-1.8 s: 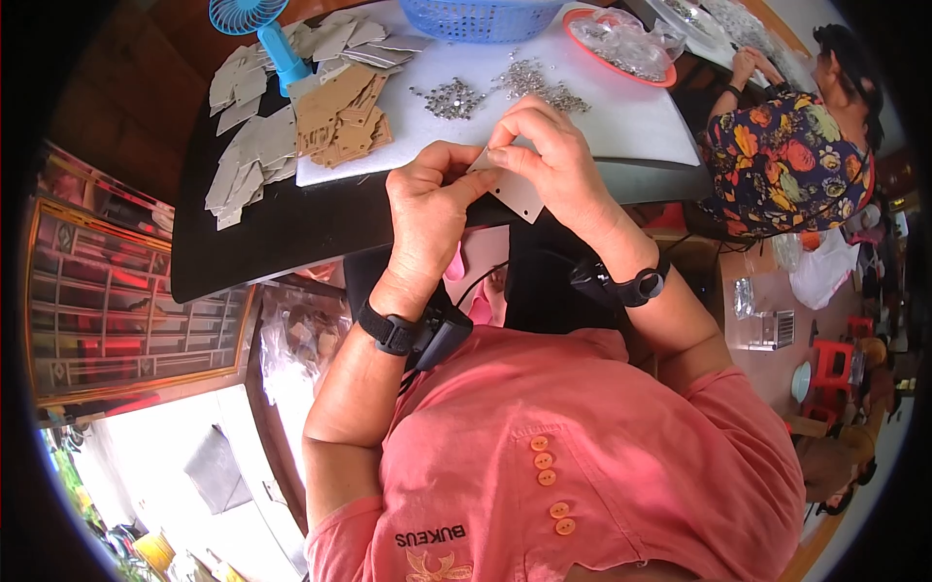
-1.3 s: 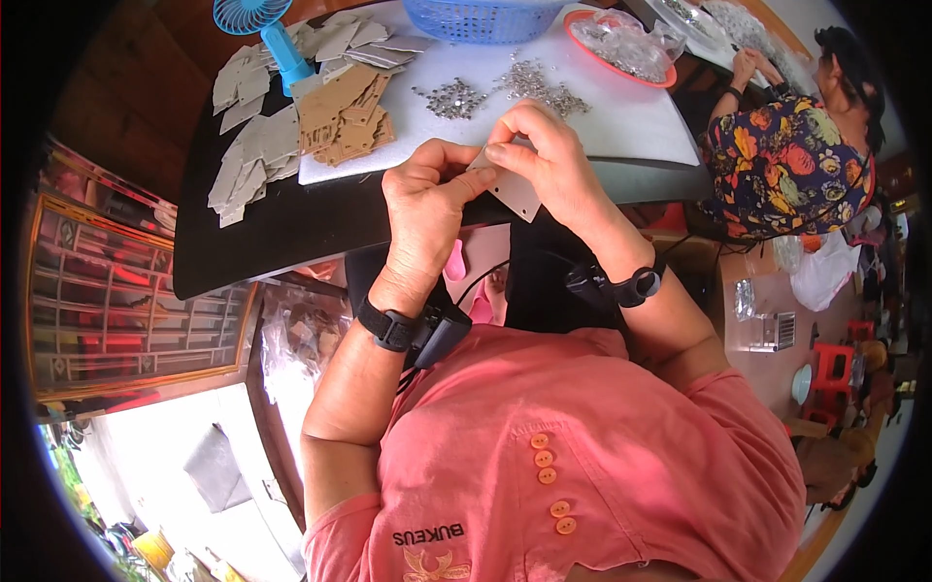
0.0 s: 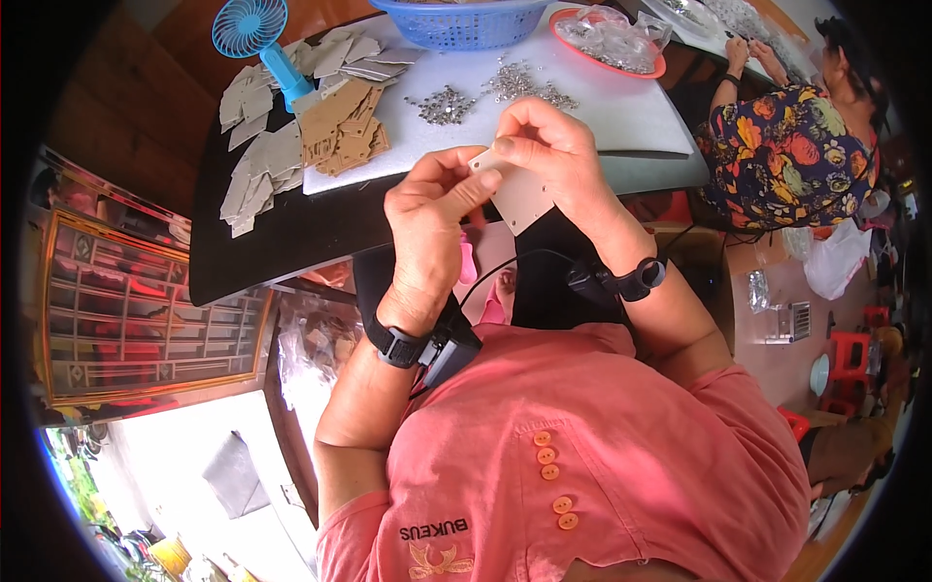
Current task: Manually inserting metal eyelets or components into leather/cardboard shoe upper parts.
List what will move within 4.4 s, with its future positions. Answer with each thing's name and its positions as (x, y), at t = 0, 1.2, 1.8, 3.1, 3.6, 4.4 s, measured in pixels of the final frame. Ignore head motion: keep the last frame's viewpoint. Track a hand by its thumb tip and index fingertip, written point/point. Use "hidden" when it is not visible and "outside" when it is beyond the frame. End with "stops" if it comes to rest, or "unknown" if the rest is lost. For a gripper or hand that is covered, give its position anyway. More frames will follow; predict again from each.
brown and grey layered insole piece: (517, 192) (474, 166) (461, 184) (478, 184) stops
left hand: (494, 175)/(485, 164) (450, 188)/(463, 172) (481, 206)/(484, 191) (493, 218)/(497, 197) stops
right hand: (491, 147)/(502, 143) (486, 165)/(489, 155) (480, 102)/(479, 96) (520, 167)/(528, 168) (520, 174)/(524, 175) (511, 167)/(517, 169)

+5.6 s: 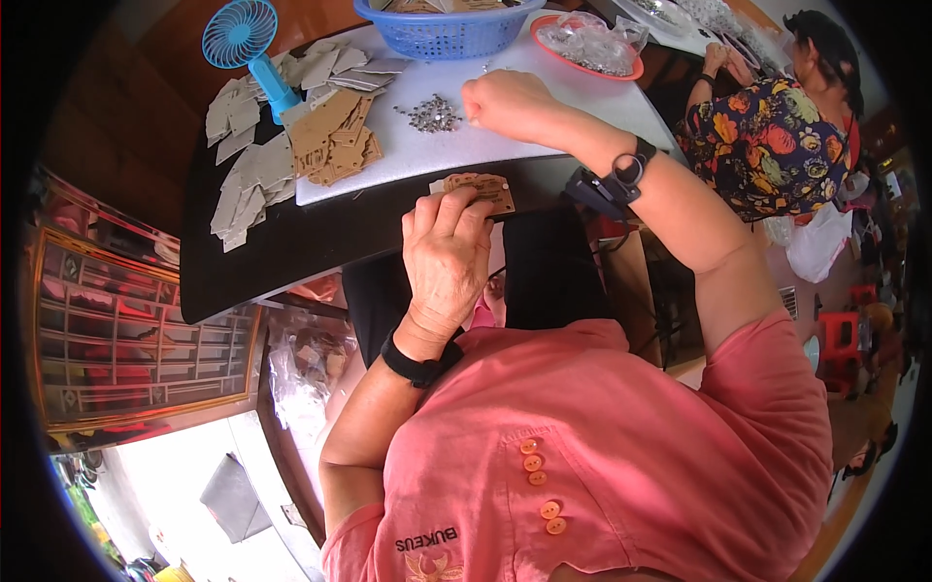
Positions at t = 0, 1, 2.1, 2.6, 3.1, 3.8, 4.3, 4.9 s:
brown and grey layered insole piece: (475, 194) (476, 197) (482, 205) (487, 215) (490, 216) (484, 210) (476, 210) hidden
left hand: (485, 225)/(489, 206) (482, 224)/(489, 209) (488, 236)/(493, 219) (481, 242)/(488, 229) (483, 245)/(491, 230) (478, 242)/(488, 227) (709, 460)/(734, 449) (786, 312)/(790, 311)
right hand: (479, 119)/(482, 115) (475, 175)/(483, 173) (474, 133)/(473, 124) (470, 190)/(472, 186) (469, 189)/(473, 188) (461, 189)/(466, 183) (510, 230)/(498, 209) (489, 11)/outside

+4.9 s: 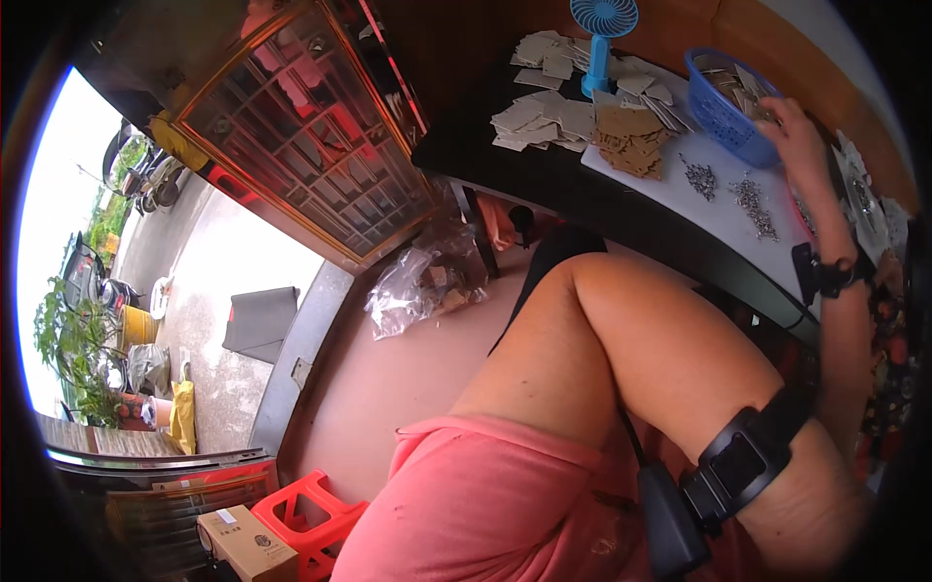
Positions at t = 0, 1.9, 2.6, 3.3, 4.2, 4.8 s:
grey perforated cardboard piece: hidden (566, 103) (671, 200) (693, 241) (699, 228) (700, 217)
brown perforated cardboard piece: hidden hidden hidden hidden (638, 153) (659, 164)
left hand: (821, 494)/(824, 496) (555, 116)/(572, 83) (674, 173)/(680, 156) (633, 143)/(636, 115) (632, 154)/(643, 123) (664, 194)/(668, 182)
right hand: (770, 128)/(770, 110) (692, 232)/(695, 232) (688, 163)/(689, 151) (714, 233)/(711, 228) (719, 230)/(717, 225) (723, 222)/(724, 219)

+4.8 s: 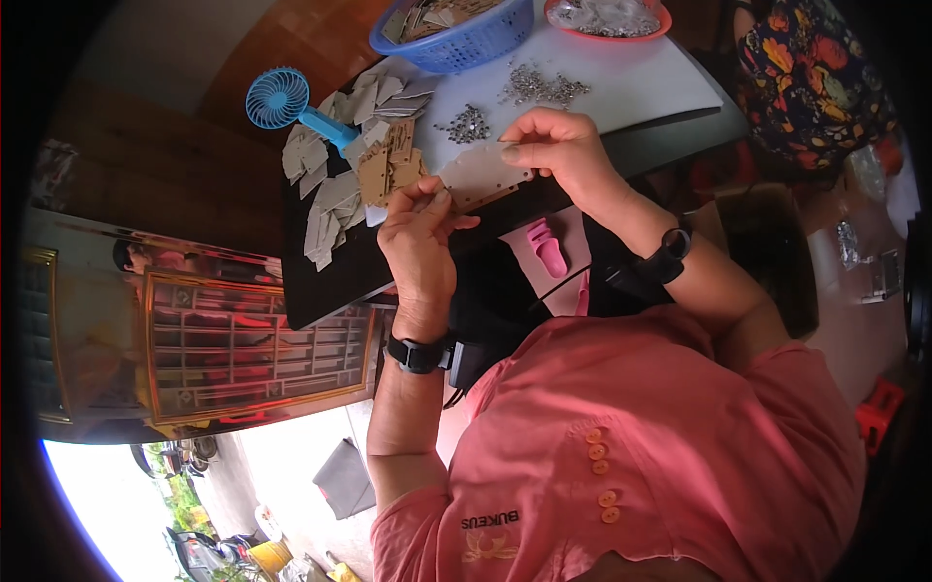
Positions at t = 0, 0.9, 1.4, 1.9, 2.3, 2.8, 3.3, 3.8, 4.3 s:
grey perforated cardboard piece: (482, 176) (468, 156) (506, 188) (512, 198) (524, 188) (507, 190) stops
brown perforated cardboard piece: (409, 179) (495, 147) hidden hidden hidden hidden hidden hidden hidden
left hand: (438, 194)/(434, 179) (456, 184)/(445, 163) (488, 209)/(483, 180) (507, 211)/(505, 180) (531, 195)/(530, 166) (505, 191)/(499, 165) stops
right hand: (507, 155)/(507, 149) (489, 203)/(485, 187) (537, 174)/(528, 163) (534, 191)/(536, 176) (550, 185)/(553, 170) (560, 114)/(555, 113) (560, 115)/(553, 112) (558, 119)/(559, 118) (559, 122)/(557, 118)

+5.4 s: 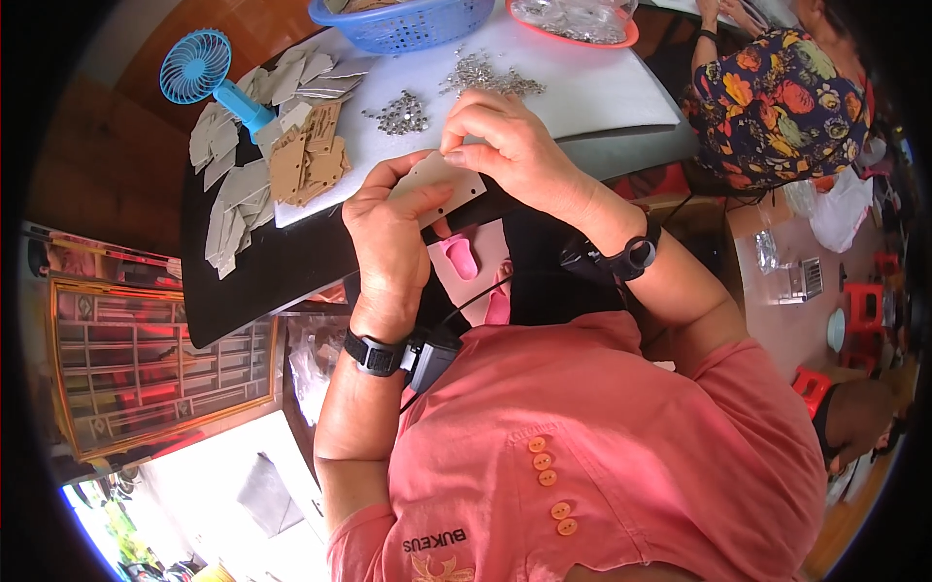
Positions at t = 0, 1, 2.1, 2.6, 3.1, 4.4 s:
grey perforated cardboard piece: (440, 185) (446, 190) (471, 251) (474, 208) (484, 200) (482, 201)
left hand: (443, 186)/(430, 158) (454, 198)/(445, 172) (496, 245)/(496, 236) (477, 214)/(476, 194) (467, 206)/(466, 190) (469, 206)/(465, 179)
right hand: (455, 152)/(461, 146) (459, 163)/(461, 156) (514, 225)/(528, 198) (504, 188)/(500, 179) (523, 166)/(520, 157) (536, 94)/(532, 88)

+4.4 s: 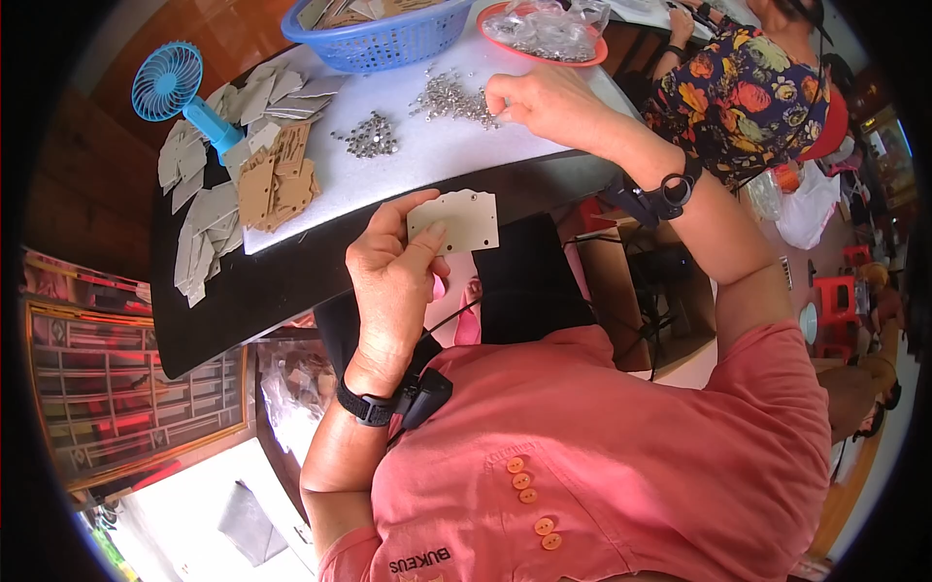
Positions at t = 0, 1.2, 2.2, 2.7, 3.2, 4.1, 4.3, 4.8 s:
left hand: (440, 229)/(435, 201) (442, 229)/(434, 199) (441, 229)/(434, 200) (439, 228)/(432, 199) (439, 229)/(432, 200) (434, 226)/(427, 200) (434, 221)/(429, 195) (438, 206)/(430, 182)
right hand: (505, 113)/(501, 107) (502, 130)/(502, 125) (495, 130)/(490, 126) (494, 132)/(485, 132) (494, 131)/(491, 129) (506, 124)/(500, 122) (486, 137)/(486, 133) (446, 184)/(449, 179)

